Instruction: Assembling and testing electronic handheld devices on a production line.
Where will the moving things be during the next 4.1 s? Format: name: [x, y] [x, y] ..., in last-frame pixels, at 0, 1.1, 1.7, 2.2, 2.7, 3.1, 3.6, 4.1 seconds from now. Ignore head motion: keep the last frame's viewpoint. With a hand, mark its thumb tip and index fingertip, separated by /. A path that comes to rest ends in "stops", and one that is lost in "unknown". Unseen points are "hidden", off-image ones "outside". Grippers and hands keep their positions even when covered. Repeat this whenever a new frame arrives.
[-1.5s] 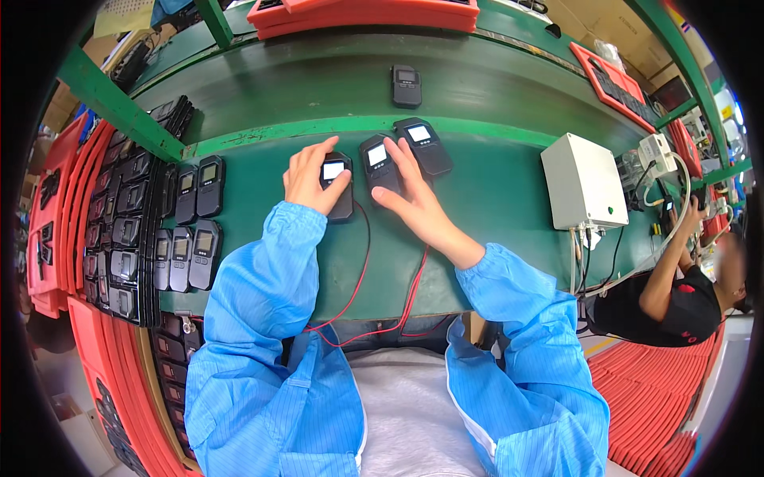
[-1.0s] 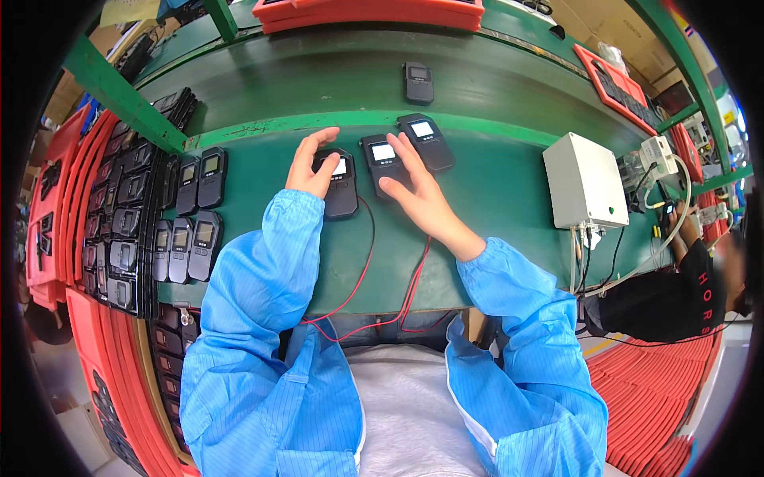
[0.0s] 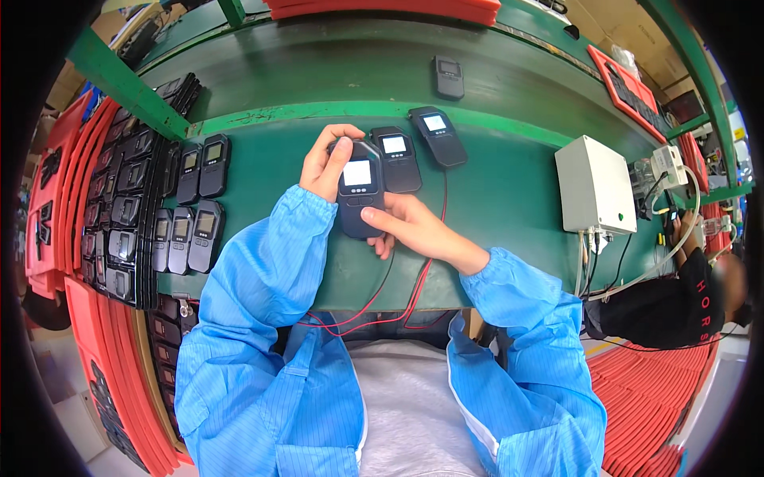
black handheld device with screen: [359, 188] [365, 213] [368, 214] [368, 211] [368, 209] [343, 184] [366, 174] [362, 170]
red and black cable with yellow plug: [425, 272] [425, 272] [425, 272] [425, 272] [425, 272] [425, 272] [425, 272] [435, 287]
left hand: [354, 145]/[358, 133] [375, 179]/[383, 172] [375, 175]/[384, 171] [377, 178]/[385, 171] [370, 161]/[379, 161] [344, 131]/[353, 138] [351, 134]/[349, 124] [362, 167]/[357, 147]
right hand: [363, 213]/[358, 215] [358, 239]/[367, 242] [363, 229]/[365, 226] [365, 231]/[366, 226] [368, 221]/[364, 220] [379, 196]/[374, 208] [444, 125]/[461, 106] [451, 124]/[455, 117]

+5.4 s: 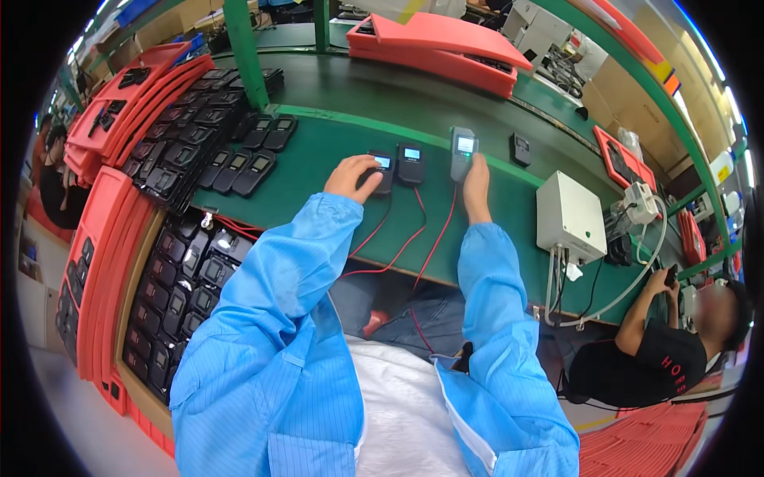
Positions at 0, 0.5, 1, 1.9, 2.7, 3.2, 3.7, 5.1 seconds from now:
black handheld device with screen: [462, 155] [443, 141] [421, 143] [402, 131] [402, 80] stops
black handheld device with screen: [281, 132] [281, 132] [281, 132] [281, 132] [281, 132] [320, 133] [390, 124] [439, 135]
red and black cable with yellow plug: [439, 237] [425, 212] [400, 225] [417, 237] [434, 230] [432, 228] [430, 218] [424, 217]
left hand: [378, 176]/[376, 163] [397, 140]/[397, 138] [430, 178]/[419, 174] [422, 175]/[402, 129] [352, 136]/[343, 112] [322, 151]/[309, 124] [396, 153]/[394, 119] [395, 159]/[399, 138]
right hand: [477, 150]/[468, 152] [452, 145]/[443, 142] [439, 165]/[442, 162] [405, 184]/[416, 157] [434, 167]/[439, 160] [440, 155]/[442, 150] [425, 151]/[432, 148] [439, 144]/[445, 136]

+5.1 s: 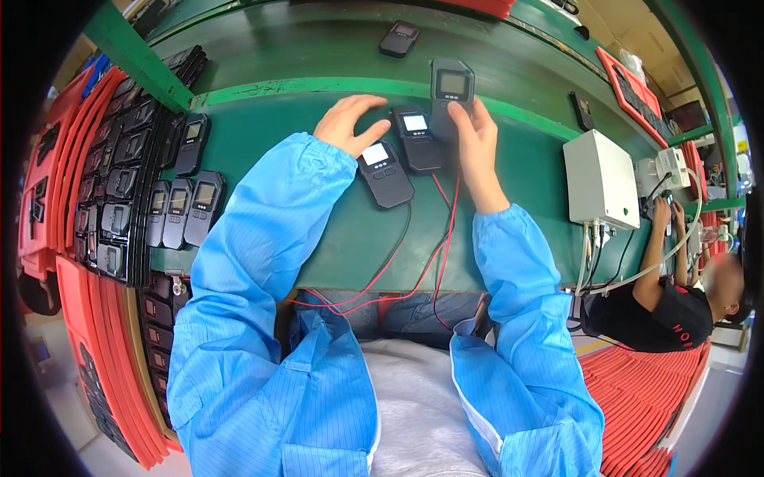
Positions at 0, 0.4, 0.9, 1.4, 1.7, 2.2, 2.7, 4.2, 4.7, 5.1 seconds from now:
black handheld device with screen: [418, 138] [418, 138] [418, 138] [418, 138] [418, 138] [419, 154] [417, 155] [403, 130] stops
black handheld device with screen: [451, 99] [450, 100] [449, 104] [441, 115] [447, 113] [433, 117] stops
red and black cable with yellow plug: [450, 229] [450, 233] [452, 231] [438, 246] stops
left hand: [385, 128]/[383, 97] [382, 119]/[386, 103] [380, 119]/[384, 108] [380, 119]/[385, 108] [391, 125]/[388, 106] [411, 153]/[401, 119] [407, 145]/[405, 115] [399, 109]/[405, 116] [396, 107]/[402, 112] [395, 107]/[404, 110]
right hand: [448, 106]/[451, 90] [455, 104]/[449, 97] [461, 100]/[457, 94] [458, 107]/[462, 97] [462, 112]/[468, 99] [443, 126]/[446, 106] [417, 133]/[421, 109] [408, 130]/[405, 153] [403, 132]/[408, 156] [402, 133]/[407, 155]

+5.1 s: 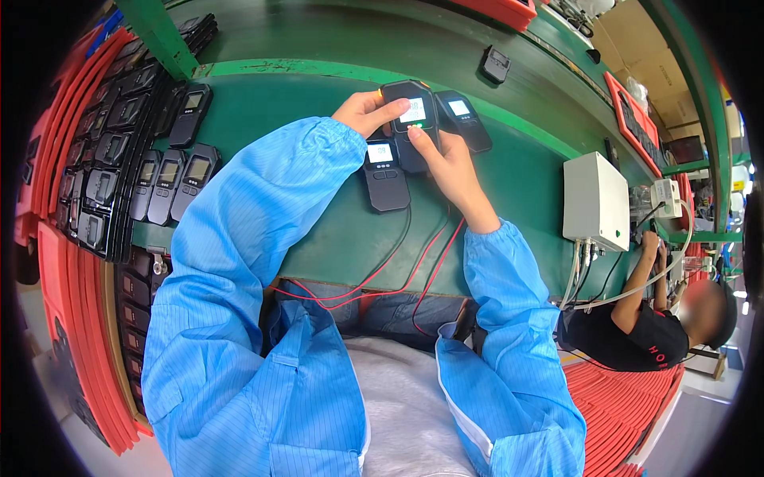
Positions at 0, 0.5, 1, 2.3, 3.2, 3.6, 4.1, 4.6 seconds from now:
black handheld device with screen: [384, 173] [379, 172] [371, 137] [391, 161] [391, 161] [389, 160] [382, 170] [376, 173]
left hand: [408, 102]/[414, 106] [368, 158]/[381, 115] [390, 107]/[395, 100] [385, 98]/[402, 109] [384, 100]/[399, 111] [385, 100]/[400, 111] [382, 99]/[398, 115] [371, 87]/[387, 106]
right hand: [412, 129]/[412, 153] [419, 130]/[428, 112] [382, 160]/[385, 139] [386, 161]/[384, 187] [385, 157]/[379, 187] [387, 155]/[377, 184] [383, 168]/[396, 190] [389, 154]/[399, 172]

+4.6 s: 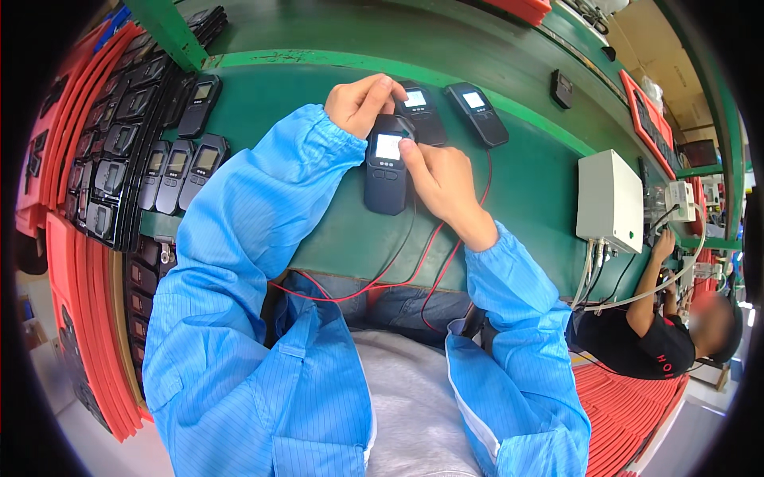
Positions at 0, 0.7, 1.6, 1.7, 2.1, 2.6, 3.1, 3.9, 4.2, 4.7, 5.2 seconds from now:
black handheld device with screen: [421, 114] [421, 114] [417, 116] [420, 117] [440, 157] [428, 165] stops
left hand: [384, 78]/[400, 98] [414, 122]/[421, 82] [397, 95]/[396, 74] [400, 96]/[400, 77] [416, 127]/[422, 116] [412, 138]/[421, 123] [411, 131]/[422, 122] [405, 127]/[422, 120] [396, 122]/[419, 120] [406, 125]/[421, 120] [409, 129]/[421, 121]
right hand: [402, 146]/[411, 164] [390, 178]/[384, 159] [427, 127]/[431, 97] [431, 123]/[436, 94] [457, 107]/[446, 91] [438, 128]/[427, 104] [489, 108]/[496, 93] [474, 112]/[488, 97] unknown

